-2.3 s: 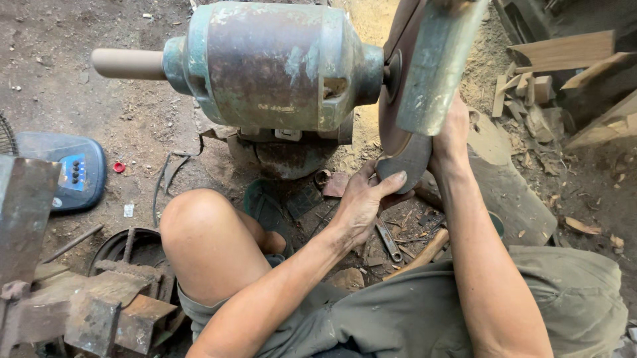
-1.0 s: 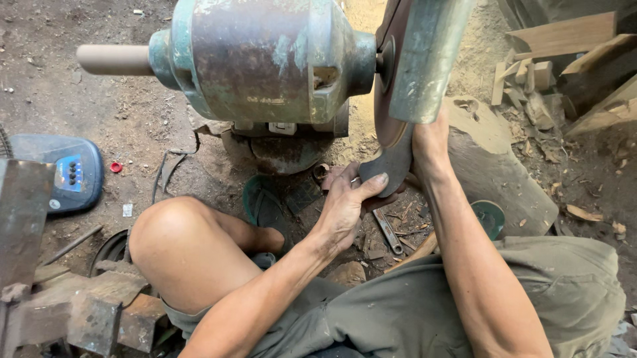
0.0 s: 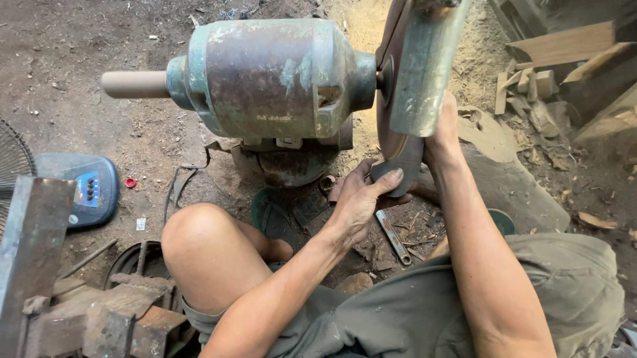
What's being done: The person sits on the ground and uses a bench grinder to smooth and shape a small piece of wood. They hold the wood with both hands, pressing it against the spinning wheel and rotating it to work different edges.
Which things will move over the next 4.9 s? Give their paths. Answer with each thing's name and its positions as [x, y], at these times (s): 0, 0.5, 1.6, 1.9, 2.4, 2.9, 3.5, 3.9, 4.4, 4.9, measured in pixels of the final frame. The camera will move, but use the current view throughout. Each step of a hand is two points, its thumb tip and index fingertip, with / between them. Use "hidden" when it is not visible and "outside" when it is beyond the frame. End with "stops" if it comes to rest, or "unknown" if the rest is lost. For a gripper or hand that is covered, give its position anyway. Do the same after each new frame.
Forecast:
curved dark wooden handle blank: [410, 151] [404, 161] [399, 172] [406, 171] [413, 149] [406, 156] [402, 165] [402, 166] [411, 180] [437, 133]
left hand: [398, 171]/[391, 158] [391, 181]/[386, 171] [383, 214]/[377, 195] [393, 215]/[380, 194] [400, 173]/[391, 158] [395, 179]/[388, 166] [392, 197]/[383, 184] [391, 210]/[385, 190] [393, 237]/[386, 215] [416, 196]/[384, 169]
right hand: [431, 84]/[412, 85] [418, 100]/[405, 102] [423, 121]/[400, 127] [436, 122]/[406, 130] [437, 78]/[416, 79] [424, 87]/[408, 89] [421, 110]/[402, 114] [428, 117]/[406, 139] [439, 144]/[409, 162] [480, 106]/[437, 101]

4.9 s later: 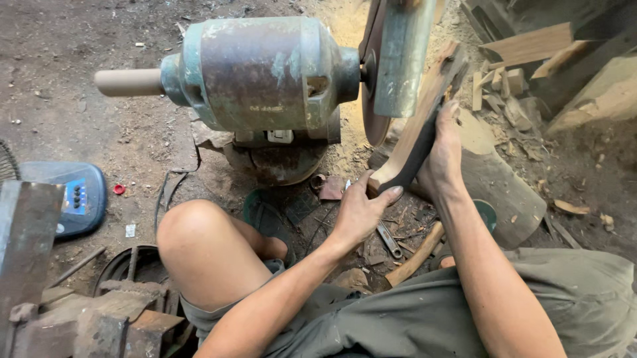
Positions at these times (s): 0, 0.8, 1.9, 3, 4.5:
curved dark wooden handle blank: [419, 127] [398, 146] [393, 151] [386, 158] [387, 148]
left hand: [402, 187]/[371, 164] [396, 166]/[363, 151] [389, 174]/[356, 160] [383, 197]/[349, 178] [383, 171]/[356, 162]
right hand: [456, 100]/[418, 97] [441, 71]/[406, 72] [418, 85]/[408, 75] [411, 111]/[388, 122] [397, 94]/[385, 101]

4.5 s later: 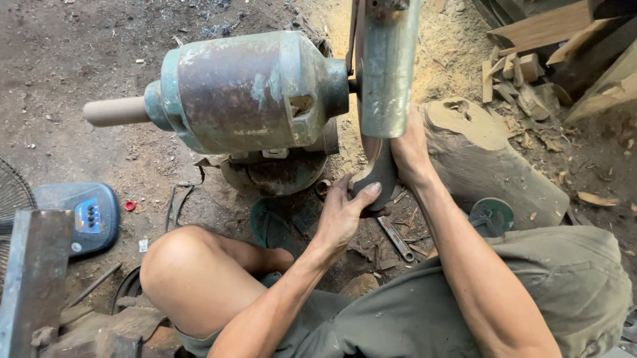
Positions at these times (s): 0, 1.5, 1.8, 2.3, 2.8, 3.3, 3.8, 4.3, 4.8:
curved dark wooden handle blank: [381, 159] [412, 225] [417, 196] [397, 190] [364, 186] [359, 185] [358, 187] [368, 197] [371, 192]
left hand: [376, 186]/[352, 173] [385, 206]/[361, 164] [415, 243]/[405, 213] [377, 234]/[360, 195] [334, 212]/[324, 190] [336, 210]/[321, 186] [331, 213]/[322, 177] [361, 226]/[336, 192] [359, 229]/[337, 198]
right hand: [387, 104]/[376, 110] [407, 219]/[416, 176] [418, 204]/[420, 176] [424, 165]/[426, 142] [397, 161]/[393, 139] [390, 166]/[390, 141] [387, 169]/[387, 145] [405, 168]/[401, 151] [399, 166]/[396, 144]

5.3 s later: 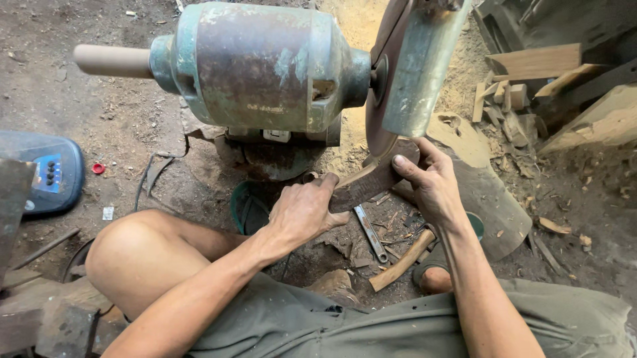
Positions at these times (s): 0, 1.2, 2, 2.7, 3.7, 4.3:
left hand: [349, 218]/[330, 186] [355, 217]/[333, 179] [359, 208]/[339, 173] [344, 208]/[325, 178] [356, 204]/[339, 172] [348, 208]/[329, 177]

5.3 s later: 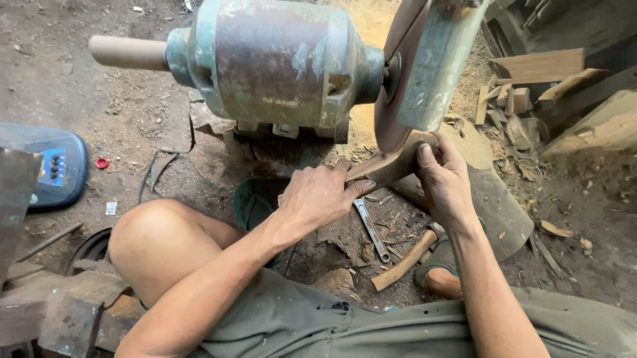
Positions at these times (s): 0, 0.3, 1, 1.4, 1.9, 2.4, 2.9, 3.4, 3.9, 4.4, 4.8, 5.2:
curved dark wooden handle blank: [378, 169] [375, 167] [370, 173] [375, 190] [412, 194] [427, 185] [435, 175] [432, 182] [396, 178] [409, 185] [404, 198] [397, 182]
left hand: [369, 184]/[343, 164] [364, 181]/[337, 169] [356, 190]/[331, 176] [352, 217]/[347, 190] [420, 220]/[413, 205] [438, 195]/[430, 184] [452, 190]/[444, 179] [445, 198]/[436, 187] [394, 200]/[381, 183] [385, 202]/[371, 185] [376, 207]/[364, 185] [366, 203]/[366, 203]
right hand: [425, 146]/[417, 131] [416, 148]/[411, 127] [409, 157]/[404, 140] [420, 182]/[415, 155] [419, 144]/[411, 131] [406, 129]/[397, 116] [403, 135]/[393, 119] [406, 133]/[396, 120] [434, 141]/[429, 128] [442, 191]/[444, 155] [434, 196]/[432, 169] [427, 201]/[425, 194]

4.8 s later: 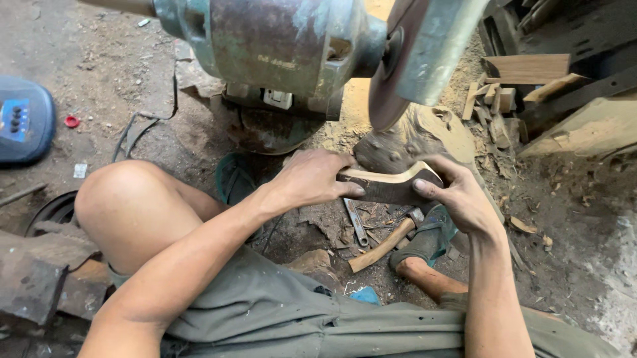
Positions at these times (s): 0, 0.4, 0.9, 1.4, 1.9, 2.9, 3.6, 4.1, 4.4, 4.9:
curved dark wooden handle blank: [386, 186] [380, 173] [371, 177] [387, 185] [388, 183] [387, 176] [387, 171] [395, 182] [414, 120] [387, 130]
left hand: [358, 193]/[348, 171] [349, 191]/[349, 192] [367, 198]/[366, 181] [389, 229]/[388, 210] [394, 229]/[400, 209] [394, 218]/[403, 199] [386, 216]/[386, 185] [357, 173]/[354, 127] [409, 199]/[409, 206] [401, 139]/[392, 167]
right hand: [415, 186]/[415, 161] [408, 192]/[406, 187] [416, 182]/[398, 183] [408, 151]/[396, 135] [401, 141]/[392, 121] [396, 134]/[387, 117] [437, 123]/[409, 129] [400, 177]/[392, 176] [423, 116]/[408, 122] [408, 83]/[398, 81]

